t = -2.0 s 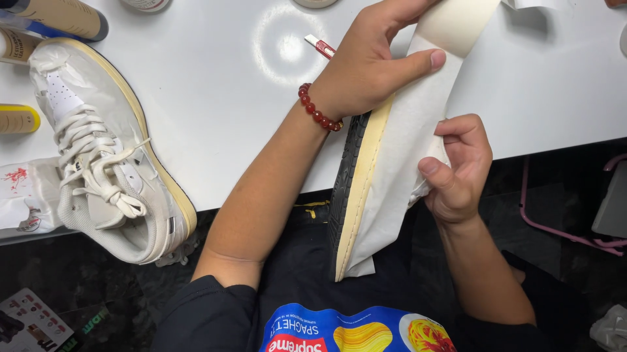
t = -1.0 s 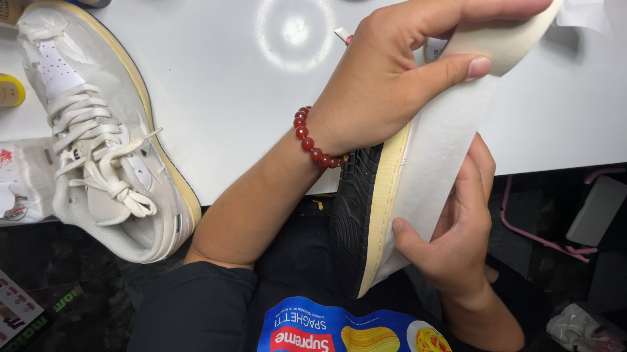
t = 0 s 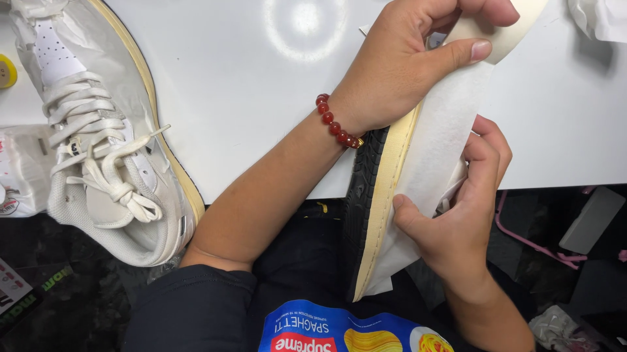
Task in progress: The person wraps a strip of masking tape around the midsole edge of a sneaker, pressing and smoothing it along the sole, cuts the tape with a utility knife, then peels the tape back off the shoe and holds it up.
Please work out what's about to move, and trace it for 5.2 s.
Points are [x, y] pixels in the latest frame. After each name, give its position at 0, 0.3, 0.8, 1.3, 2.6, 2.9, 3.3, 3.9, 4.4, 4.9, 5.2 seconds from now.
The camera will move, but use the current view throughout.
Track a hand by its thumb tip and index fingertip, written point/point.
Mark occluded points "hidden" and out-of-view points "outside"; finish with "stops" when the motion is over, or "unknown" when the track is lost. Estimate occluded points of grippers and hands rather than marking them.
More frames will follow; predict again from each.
sneaker with cream midsole and black outsole: [402, 181] [400, 178] [400, 179] [408, 175] [408, 172] [416, 167] [416, 164] [416, 166] [419, 161] stops
wide masking tape roll: [498, 24] [496, 22] [541, 26] [558, 28] [564, 30] [563, 25] [561, 23] [564, 18] [550, 11] [545, 6] [550, 1]
left hand: [483, 47]/[497, 26] [480, 45]/[495, 21] [511, 48]/[552, 22] [496, 60]/[579, 11] [520, 63]/[584, 10] [506, 57]/[567, 3] [507, 53]/[564, 1] [511, 50]/outside [502, 43]/outside [496, 45]/outside [495, 45]/outside
right hand: [398, 197]/[450, 136] [408, 189]/[479, 126] [398, 222]/[400, 198] [403, 219]/[406, 197] [407, 210]/[407, 194] [409, 210]/[412, 189] [419, 200]/[417, 181] [422, 194]/[418, 183] [431, 190]/[427, 170] [438, 178]/[433, 167] [434, 188]/[428, 170]

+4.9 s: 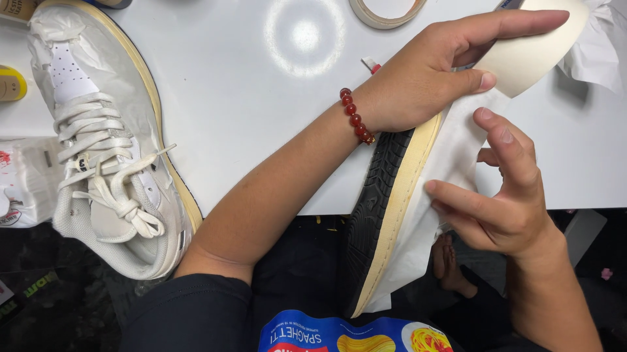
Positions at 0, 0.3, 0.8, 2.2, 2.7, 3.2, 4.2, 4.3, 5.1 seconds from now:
wide masking tape roll: [534, 44] [539, 41] [515, 37] [495, 27] [488, 29] [485, 27] [481, 28] [482, 27] [488, 24]
left hand: [488, 75]/[539, 27] [488, 76]/[536, 32] [481, 69]/[530, 31] [465, 66]/[488, 39] [458, 69]/[482, 43] [458, 66]/[480, 37] [457, 68]/[482, 36] [457, 70]/[481, 41] [471, 69]/[492, 41]
right hand: [431, 198]/[428, 188] [428, 207]/[423, 191] [446, 186]/[434, 176] [426, 175]/[425, 170] [423, 182]/[427, 162] [419, 182]/[425, 172] [419, 184]/[426, 163] [419, 185]/[425, 161] [418, 184]/[432, 139]

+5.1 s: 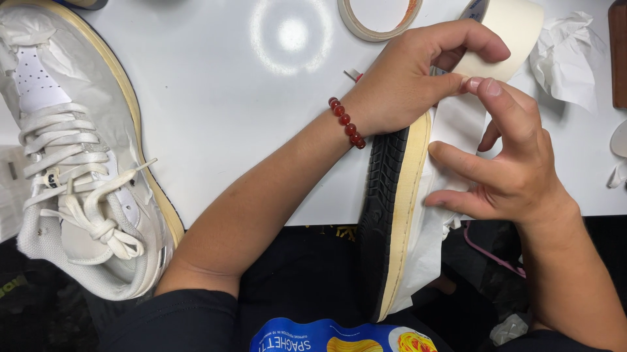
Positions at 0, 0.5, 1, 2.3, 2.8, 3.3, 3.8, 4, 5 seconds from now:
sneaker with cream midsole and black outsole: [413, 186] [411, 187] [428, 196] outside [358, 348] outside [356, 337] outside [362, 341]
wide masking tape roll: [500, 34] [506, 30] [518, 37] outside outside outside outside hidden outside
left hand: [478, 80]/[503, 52] [471, 76]/[504, 49] [478, 74]/[516, 39] outside outside outside outside outside outside
right hand: [419, 196]/[435, 150] [437, 202]/[441, 141] [496, 142]/[519, 123] [398, 339]/[454, 287] [395, 327]/[451, 276] [396, 327]/[410, 307] [401, 313]/[420, 270] [398, 322]/[437, 263] [394, 334]/[450, 247]

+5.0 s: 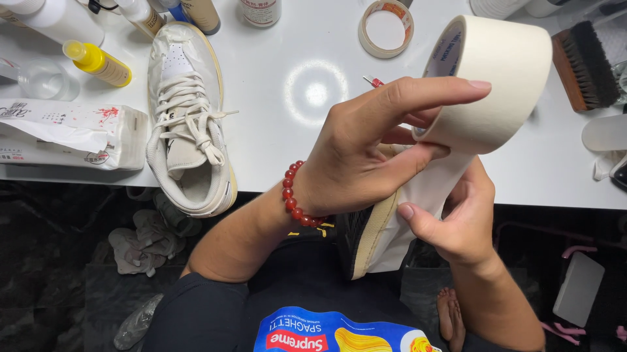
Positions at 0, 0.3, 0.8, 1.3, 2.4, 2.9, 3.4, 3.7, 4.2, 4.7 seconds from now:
sneaker with cream midsole and black outsole: [384, 227] [380, 225] [380, 218] [380, 209] [383, 219] [387, 217] [386, 219] [385, 220] [386, 225] [384, 230]
wide masking tape roll: [485, 83] [510, 98] [477, 57] [478, 53] [494, 75] [522, 82] [526, 87] [531, 92] [539, 94] [530, 90]
left hand: [436, 144]/[459, 100] [428, 152]/[474, 88] [438, 133]/[437, 103] [444, 129]/[444, 85] [461, 143]/[465, 93] [471, 140]/[479, 83] [481, 143]/[490, 89] [471, 148]/[502, 89] [492, 164]/[510, 105] [508, 163]/[507, 112]
right hand: [406, 208]/[426, 133] [401, 210]/[421, 146] [397, 212]/[417, 142] [408, 209]/[427, 136] [411, 217]/[445, 158] [417, 216]/[430, 163] [406, 217]/[434, 149] [406, 224]/[438, 154] [411, 224]/[447, 152] [409, 214]/[470, 161]

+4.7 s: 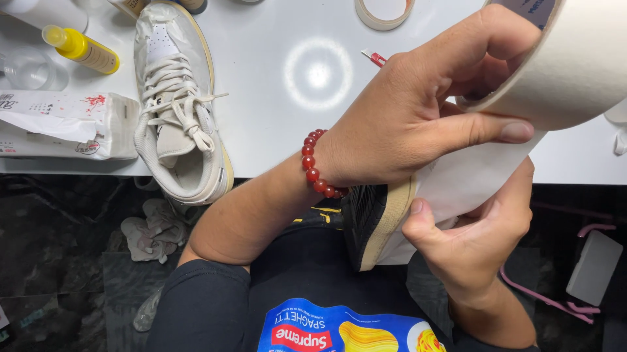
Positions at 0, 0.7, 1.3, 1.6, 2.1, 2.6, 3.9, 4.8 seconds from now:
sneaker with cream midsole and black outsole: [390, 217] [393, 211] [394, 222] [389, 238] [393, 225] [391, 205] [386, 201] [388, 206]
wide masking tape roll: [554, 59] [545, 49] [546, 55] [569, 86] [562, 48] [509, 24] [427, 18] [509, 14]
left hand: [525, 142]/[526, 85] [499, 124]/[495, 77] [488, 152]/[501, 101] [500, 206]/[531, 164] [501, 146]/[500, 112] [477, 96]/[465, 52] [430, 73]/[408, 54] [482, 92]/[476, 54]
right hand: [416, 200]/[482, 142] [423, 194]/[461, 120] [418, 202]/[439, 141] [414, 187]/[446, 136] [417, 200]/[432, 142] [416, 189]/[430, 130] [410, 189]/[426, 127] [407, 189]/[417, 137]

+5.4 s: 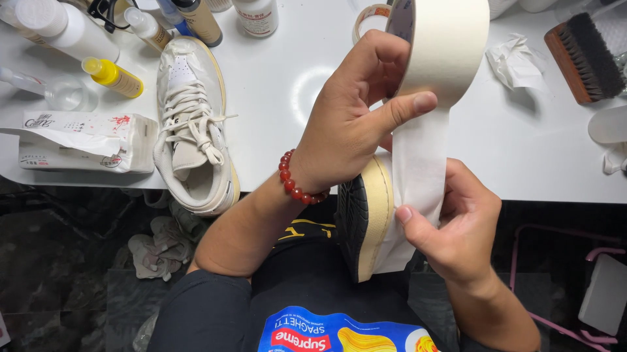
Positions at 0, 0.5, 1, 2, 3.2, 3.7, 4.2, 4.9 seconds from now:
sneaker with cream midsole and black outsole: [380, 215] [388, 241] [391, 250] [387, 238] [382, 229] [376, 222] [381, 238] [374, 230]
wide masking tape roll: [438, 47] [453, 73] [435, 82] [422, 84] [402, 78] [388, 65] [377, 84] [381, 79]
left hand: [431, 105]/[412, 82] [449, 145]/[430, 110] [432, 158]/[410, 118] [412, 150]/[399, 107] [400, 146]/[373, 117] [379, 122]/[411, 108] [386, 185]/[418, 74] [364, 182]/[414, 63]
right hand: [403, 209]/[411, 168] [409, 247]/[432, 184] [410, 245]/[429, 189] [401, 236]/[426, 185] [388, 235]/[417, 184] [391, 223]/[414, 176] stops

